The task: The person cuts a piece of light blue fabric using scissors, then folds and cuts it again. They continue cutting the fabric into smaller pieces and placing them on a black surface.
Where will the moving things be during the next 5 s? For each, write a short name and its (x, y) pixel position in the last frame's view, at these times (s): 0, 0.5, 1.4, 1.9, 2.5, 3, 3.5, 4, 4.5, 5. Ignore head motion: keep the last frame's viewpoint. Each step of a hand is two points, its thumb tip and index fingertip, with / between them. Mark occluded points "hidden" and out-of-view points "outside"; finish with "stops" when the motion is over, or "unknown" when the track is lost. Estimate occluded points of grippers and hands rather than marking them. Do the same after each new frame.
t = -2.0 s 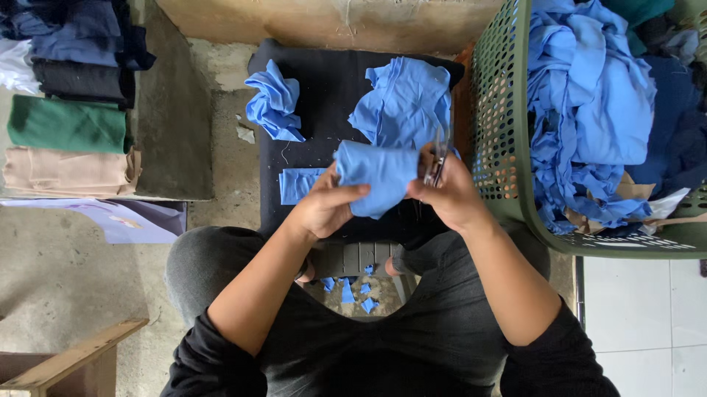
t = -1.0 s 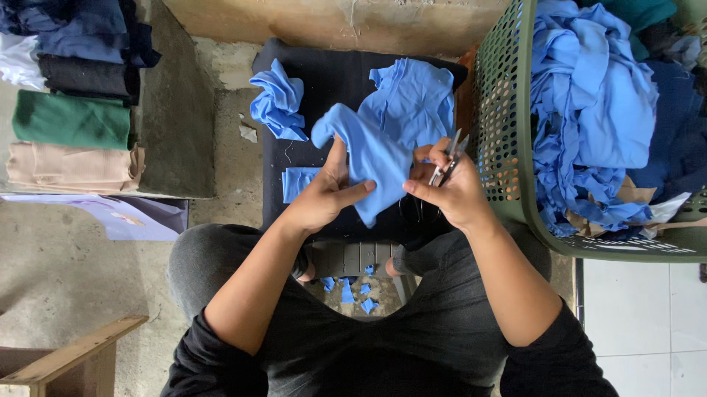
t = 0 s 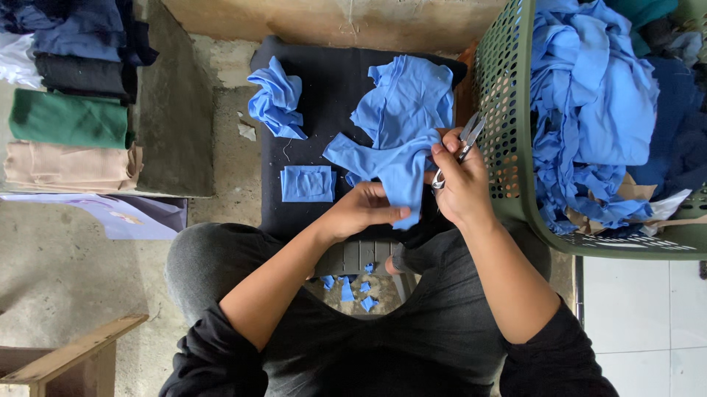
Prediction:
light blue fabric piece: (392, 168) (399, 171) (394, 192) (371, 182) (376, 184) (377, 185) (378, 185) (363, 175) (362, 158) (359, 164)
small metal thread snips: (461, 147) (468, 150) (447, 151) hidden hidden hidden hidden (402, 176) (413, 177) (414, 168)
left hand: (410, 218)/(416, 207) (414, 228)/(420, 226) (395, 258)/(431, 203) (389, 225)/(410, 171) (391, 233)/(409, 168) (388, 232)/(405, 169) (391, 232)/(409, 170) (397, 213)/(397, 199) (393, 178)/(386, 157) (392, 180)/(389, 159)
right hand: (435, 145)/(452, 149) (448, 136)/(464, 143) (434, 141)/(432, 158) (410, 179)/(428, 213) (402, 183)/(421, 216) (395, 183)/(419, 216) (391, 185)/(415, 217) (381, 181)/(381, 192) (389, 181)/(389, 174) (400, 169)/(396, 180)

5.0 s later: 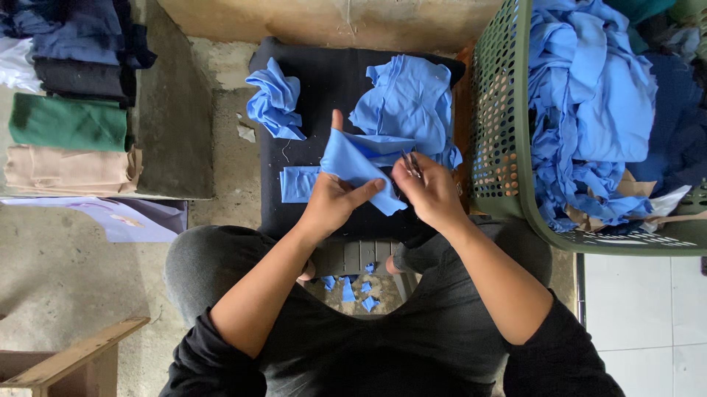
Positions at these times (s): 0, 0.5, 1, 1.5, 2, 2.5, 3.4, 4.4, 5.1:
small metal thread snips: (412, 167) (390, 174) (410, 175) (405, 175) (390, 176) (385, 172) stops
left hand: (390, 179)/(386, 158) (383, 181)/(387, 171) (381, 178)/(385, 156) (382, 176)/(384, 142) (372, 173)/(347, 117) (373, 176)/(331, 115) stops
right hand: (398, 168)/(395, 179) (399, 165)/(390, 194) (385, 183)/(385, 179) (419, 158)/(397, 188) (396, 170)/(393, 198) (388, 171)/(394, 204) (392, 170)/(396, 204) (392, 169)/(401, 203) (391, 168)/(399, 199)

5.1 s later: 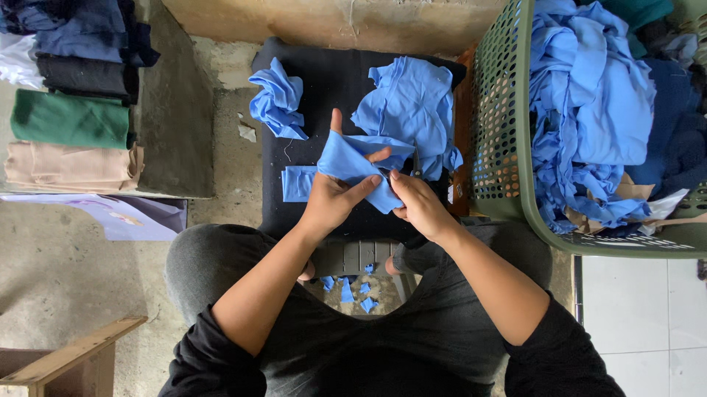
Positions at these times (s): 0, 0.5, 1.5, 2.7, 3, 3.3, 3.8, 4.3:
left hand: (376, 179)/(336, 116) (378, 179)/(336, 116) (377, 179)/(336, 116) (377, 183)/(340, 118) (376, 183)/(340, 118) (379, 184)/(341, 119) (379, 184)/(343, 119) (386, 179)/(367, 118)

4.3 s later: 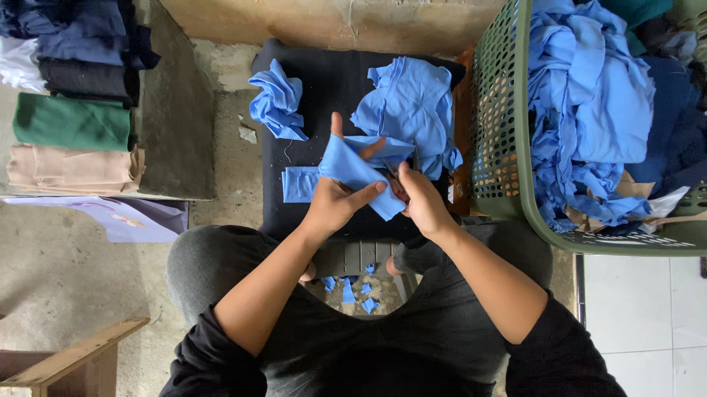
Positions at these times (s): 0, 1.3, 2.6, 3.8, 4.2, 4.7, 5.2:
light blue fabric piece: (355, 169) (371, 165) (374, 171) (421, 177) (418, 182) (410, 180) (374, 169)
small metal thread snips: (395, 180) (416, 168) (421, 164) (527, 142) (473, 162) (464, 140) (416, 197)
left hand: (385, 179)/(365, 118) (375, 190)/(380, 173) (389, 186)/(392, 174) (371, 196)/(373, 206) (404, 215)/(412, 192) (402, 211)/(397, 215) (361, 159)/(373, 163)
right hand: (401, 158)/(393, 198) (387, 182)/(400, 177) (388, 172)/(401, 166) (487, 154)/(502, 105) (433, 174)/(442, 132) (433, 148)/(437, 117) (384, 200)/(380, 195)

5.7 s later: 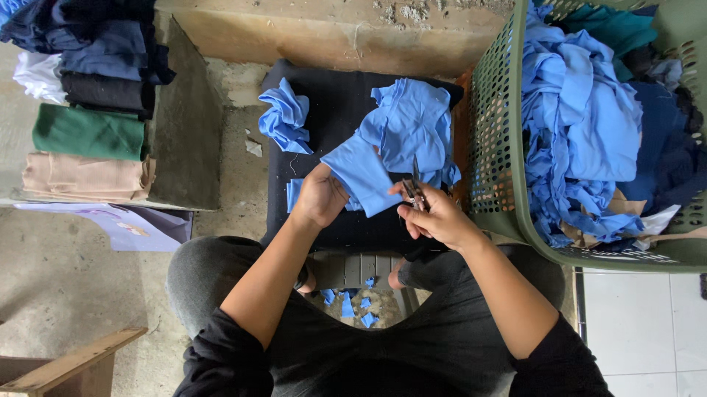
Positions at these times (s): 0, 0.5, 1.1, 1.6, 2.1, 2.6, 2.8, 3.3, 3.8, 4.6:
light blue fabric piece: (362, 173) (361, 164) (353, 197) (358, 194) (355, 191) (369, 205) (379, 213) (379, 219) (383, 209) (308, 182)
small metal thread snips: (415, 195) (439, 192) (421, 187) (406, 202) (419, 201) (420, 196) (431, 188) (408, 205) (425, 191) (353, 183)
left hand: (343, 159)/(360, 162) (337, 150)/(362, 148) (302, 166)/(359, 139) (343, 170)/(350, 139) (323, 158)/(326, 124) (346, 165)/(389, 176) (325, 174)/(404, 179) (371, 229)/(384, 207) (377, 216)/(377, 198) (329, 193)/(327, 165)
right hand: (396, 208)/(391, 191) (445, 167)/(433, 177) (392, 213)/(415, 196) (381, 232)/(398, 208) (402, 212)/(419, 206) (427, 174)/(416, 188) (420, 176)/(427, 181) (392, 212)/(416, 210) (399, 211)/(419, 200) (339, 186)/(353, 168)

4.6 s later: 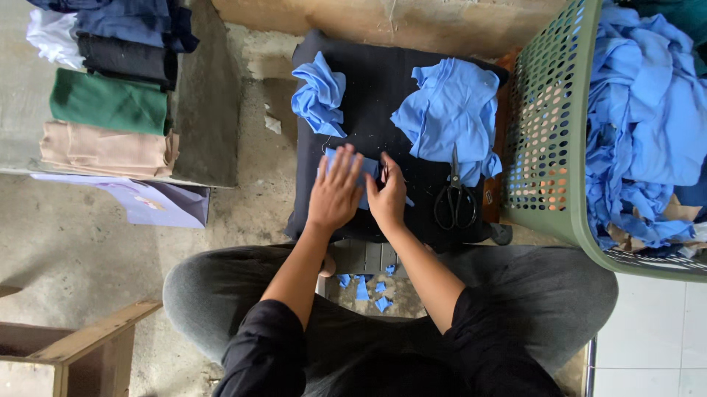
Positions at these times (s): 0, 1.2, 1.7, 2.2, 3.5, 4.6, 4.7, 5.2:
small metal thread snips: (383, 172) (456, 191) (445, 181) hidden hidden (464, 179) stops
crumpled light blue fabric strip: (319, 96) (319, 96) (346, 113) (406, 182) (450, 188) (470, 233) (449, 252) (424, 207)
left hand: (362, 183)/(363, 153) (344, 159)/(327, 133) (334, 109)/(328, 115) (400, 182)/(396, 159) (409, 216)/(403, 223) (360, 271)/(339, 268) (382, 291)/(408, 276) (405, 211)/(412, 190)
right hand: (368, 175)/(385, 156) (435, 197)/(441, 199) (431, 187)/(434, 185) (456, 167)/(424, 161) (493, 158)/(488, 161) (553, 204)/(569, 186) (521, 202)/(541, 190) (482, 176)/(466, 207)

